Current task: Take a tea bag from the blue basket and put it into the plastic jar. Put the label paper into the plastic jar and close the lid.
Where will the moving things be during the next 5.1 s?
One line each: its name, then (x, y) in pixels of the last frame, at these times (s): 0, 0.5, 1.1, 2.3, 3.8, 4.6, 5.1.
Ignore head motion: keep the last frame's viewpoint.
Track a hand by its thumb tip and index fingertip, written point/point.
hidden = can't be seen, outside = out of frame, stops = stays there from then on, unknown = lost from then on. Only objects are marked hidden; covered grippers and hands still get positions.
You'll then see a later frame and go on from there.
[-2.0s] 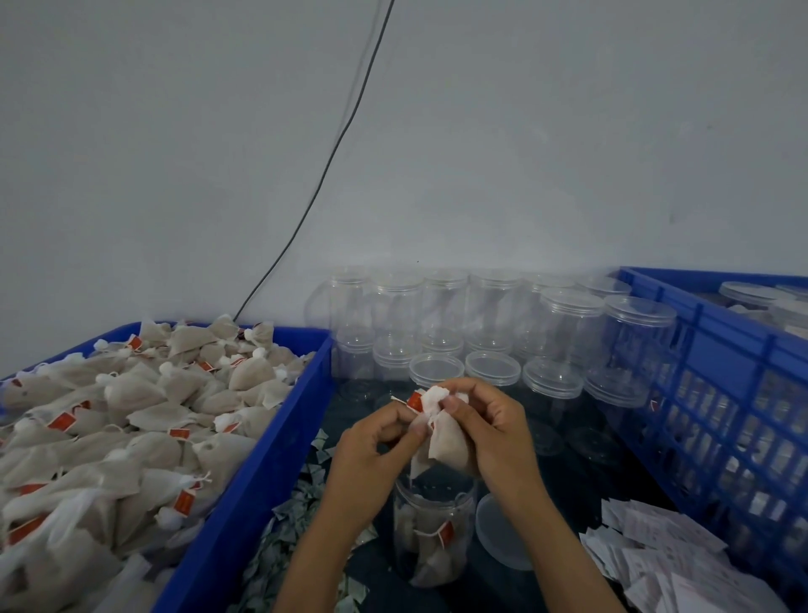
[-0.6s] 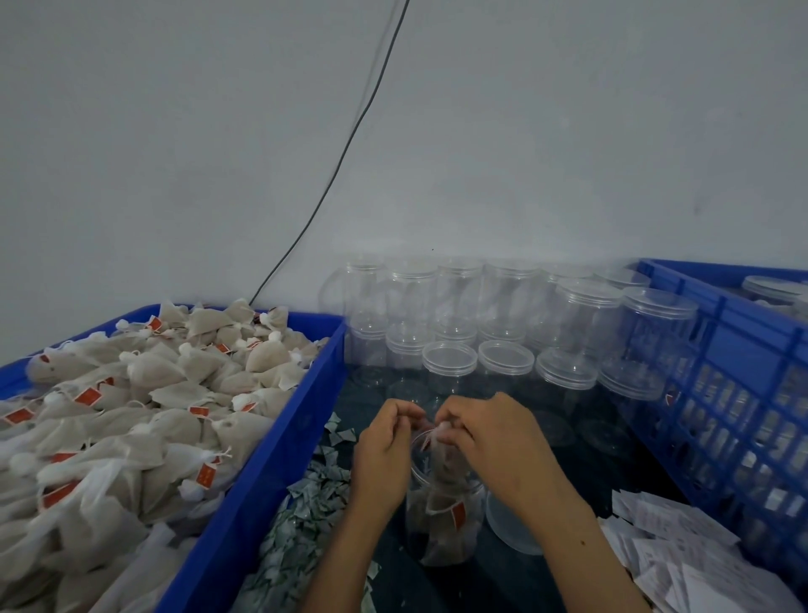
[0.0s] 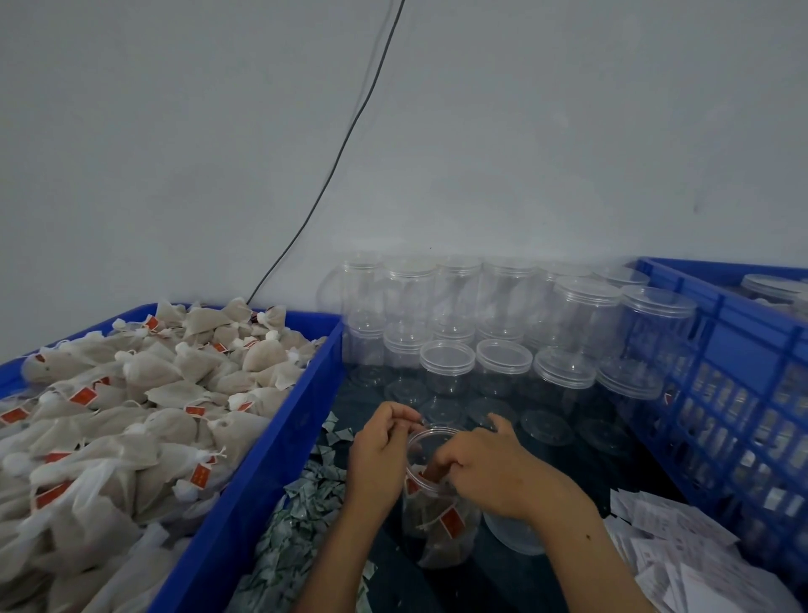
white tea bags with red tags: (438, 495) (435, 485) (435, 485) (434, 480) (434, 479) (426, 469) (434, 476)
white paper label: hidden hidden hidden (628, 506) (470, 431) (456, 477) (448, 504)
left hand: (400, 421)/(418, 422) (358, 465)/(372, 459) (356, 459)/(366, 462) (479, 523)/(420, 423) (481, 515)/(429, 435) (476, 515)/(433, 440) (478, 526)/(417, 430)
right hand: (455, 458)/(418, 473) (532, 425)/(498, 418) (531, 494)/(497, 486) (635, 527)/(640, 490) (467, 439)/(484, 440) (450, 482)/(432, 490) (527, 447)/(500, 425)

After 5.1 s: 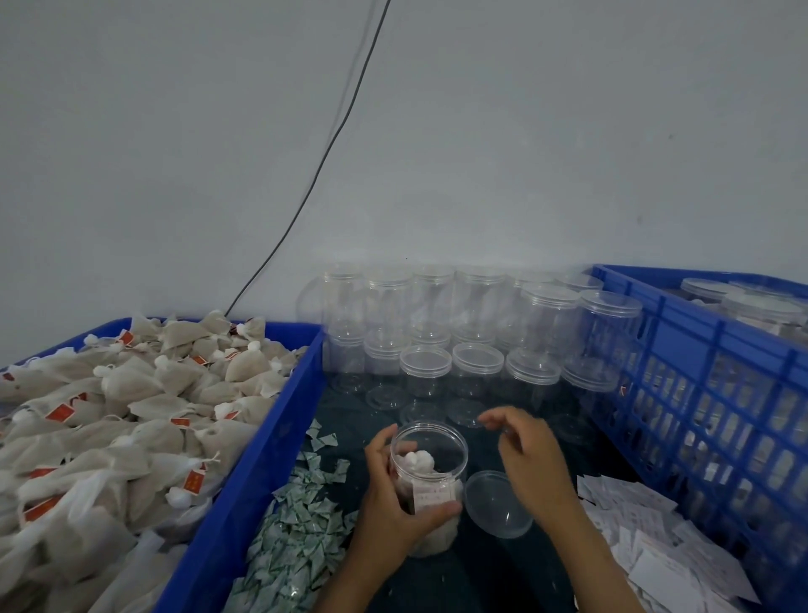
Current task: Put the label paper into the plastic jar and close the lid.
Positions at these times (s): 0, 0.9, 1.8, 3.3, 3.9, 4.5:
white tea bags with red tags: (418, 471) (418, 462) (442, 477) (450, 489) (437, 476) (447, 481)
clear plastic jar: (428, 490) (429, 467) (454, 486) (457, 504) (443, 482) (458, 486)
clear round jar lid: (497, 503) (510, 441) (493, 461) (493, 467) (485, 451) (493, 448)
white paper label: (433, 494) (438, 484) (467, 503) (475, 507) (464, 488) (479, 491)
left hand: (461, 511)/(402, 428) (459, 522)/(413, 439) (476, 539)/(447, 442) (463, 552)/(460, 450) (466, 548)/(438, 425) (479, 545)/(449, 431)
right hand: (502, 438)/(477, 419) (490, 479)/(543, 392) (473, 477)/(489, 404) (466, 473)/(458, 430) (475, 455)/(474, 422) (471, 458)/(490, 411)

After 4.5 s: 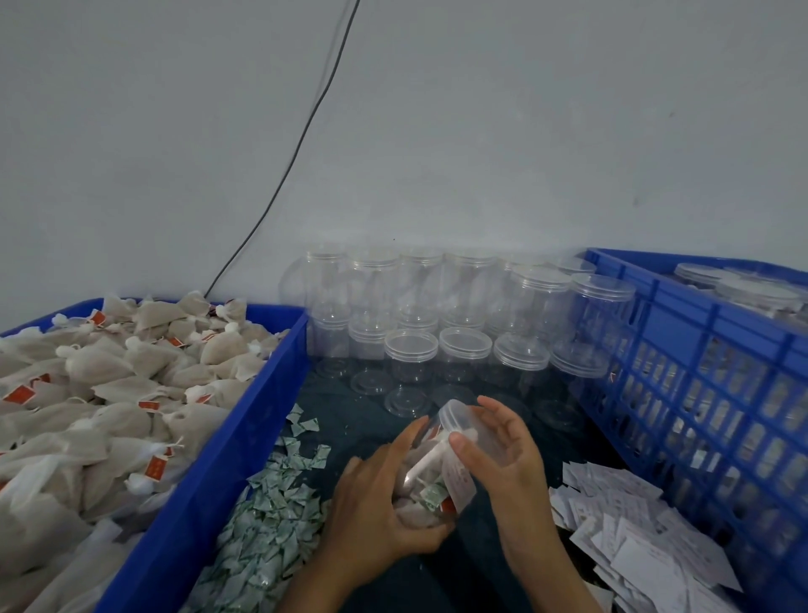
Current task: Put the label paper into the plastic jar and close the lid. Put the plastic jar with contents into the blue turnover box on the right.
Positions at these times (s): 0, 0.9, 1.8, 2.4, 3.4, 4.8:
white tea bags with red tags: (427, 468) (452, 481) (447, 439) (590, 317) (785, 332) hidden
clear plastic jar: (439, 473) (455, 490) (454, 430) (595, 295) (787, 318) hidden
clear round jar lid: (473, 434) (474, 427) (464, 381) (602, 235) (801, 270) hidden
white paper label: (458, 478) (468, 471) (459, 421) (600, 282) hidden hidden
left hand: (458, 534)/(430, 416) (455, 519)/(449, 444) (457, 453)/(418, 386) (591, 294)/(559, 235) (789, 285)/(771, 277) (657, 274)/(678, 268)
right hand: (450, 444)/(473, 396) (479, 433)/(464, 397) (437, 412)/(476, 357) (571, 259)/(603, 224) (787, 304)/outside (728, 246)/(704, 248)

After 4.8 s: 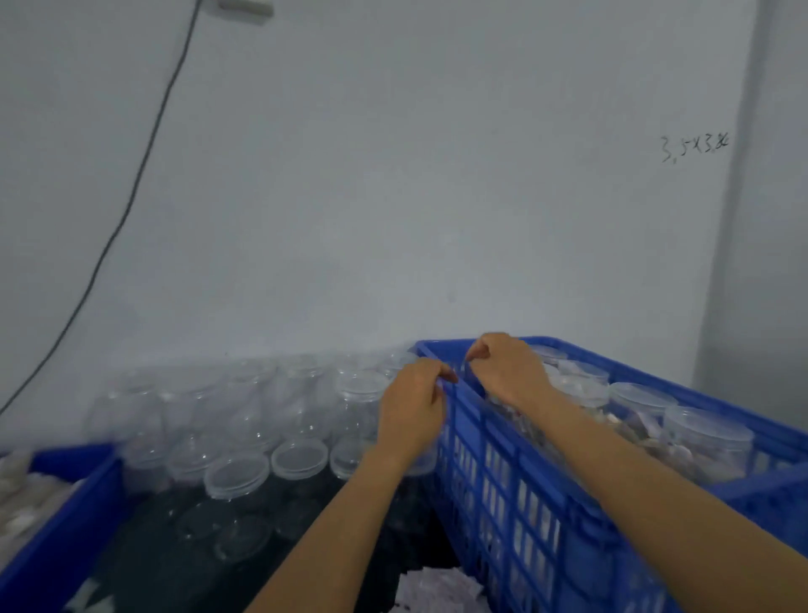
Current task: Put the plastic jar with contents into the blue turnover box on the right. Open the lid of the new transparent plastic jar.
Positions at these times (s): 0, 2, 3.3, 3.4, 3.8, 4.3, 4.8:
clear plastic jar: (239, 509) outside outside outside outside outside outside
clear round jar lid: (236, 474) (246, 578) (247, 594) (254, 591) (249, 577) (255, 579) (253, 593)
left hand: (432, 388)/(450, 379) outside/(235, 578) outside/(196, 575) outside/(194, 575) outside/(178, 581) outside/(191, 610) outside
right hand: (479, 360)/(467, 359) outside/(263, 536) outside/(279, 526) outside/(284, 531) outside/(296, 534) outside/(279, 537) outside/(248, 562)

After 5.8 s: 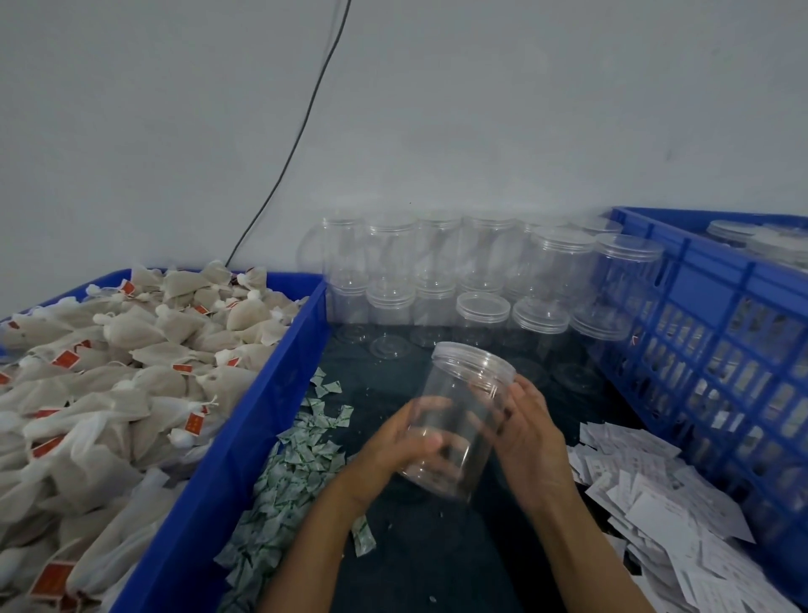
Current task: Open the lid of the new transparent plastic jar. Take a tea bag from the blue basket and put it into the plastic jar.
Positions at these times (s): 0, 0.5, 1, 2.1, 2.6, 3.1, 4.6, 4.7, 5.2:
clear plastic jar: (456, 422) (462, 441) (433, 415) (432, 424) stops
clear round jar lid: (475, 361) (505, 368) (514, 416) (514, 440) stops
bunch of white tea bags: hidden hidden hidden hidden (220, 357) (189, 349) (276, 308) (281, 309) (259, 307)
left hand: (452, 444)/(451, 402) (461, 465)/(459, 420) (459, 462)/(414, 398) (326, 298)/(323, 290) (201, 376)/(213, 363) (183, 325)/(184, 322) (195, 329)/(206, 316) (235, 349)/(241, 328) (197, 310)/(187, 306)
right hand: (512, 387)/(497, 371) (524, 375)/(497, 364) (527, 443)/(517, 361) (365, 315)/(339, 299) (253, 350)/(226, 332) (177, 354)/(176, 334) (259, 296)/(261, 296) (264, 296)/(264, 292) (237, 295)/(246, 289)

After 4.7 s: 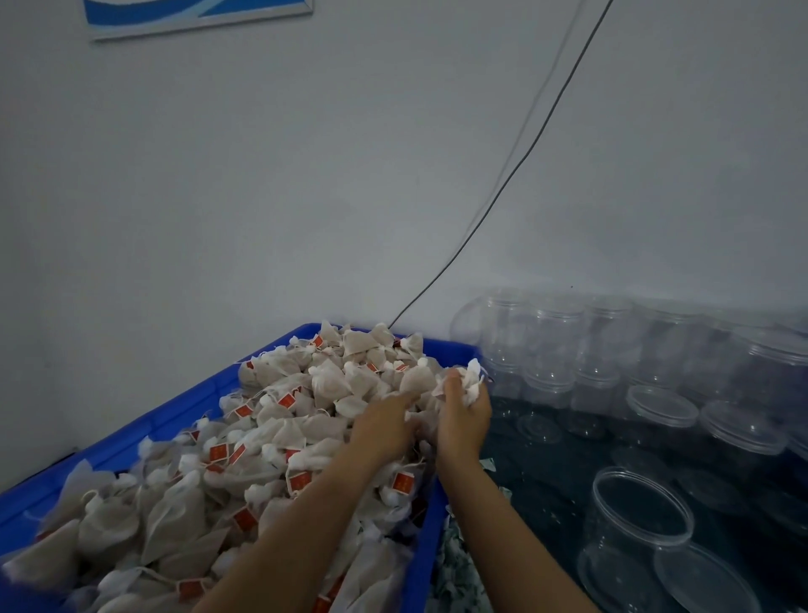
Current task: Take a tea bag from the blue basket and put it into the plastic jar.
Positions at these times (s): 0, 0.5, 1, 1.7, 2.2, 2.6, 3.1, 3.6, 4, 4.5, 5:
bunch of white tea bags: (465, 384) (446, 380) (421, 383) (456, 384) (426, 384) (424, 387) (413, 393) (416, 391) (419, 391) (393, 405) (408, 398)
left hand: (417, 414)/(419, 394) (398, 377)/(389, 372) (380, 364)/(382, 364) (365, 386)/(367, 386) (389, 379)/(392, 373) (331, 387)/(340, 374) (360, 411)/(351, 393) (361, 372)/(353, 379) (357, 375)/(362, 373) (369, 385)/(371, 384) (348, 394)/(334, 381)
right hand: (454, 372)/(453, 367) (435, 369)/(436, 362) (400, 388)/(420, 369) (439, 378)/(448, 377) (408, 382)/(409, 364) (401, 388)/(410, 372) (396, 392)/(401, 379) (398, 387)/(403, 375) (400, 388)/(406, 380) (381, 399)/(384, 403) (391, 393)/(391, 394)

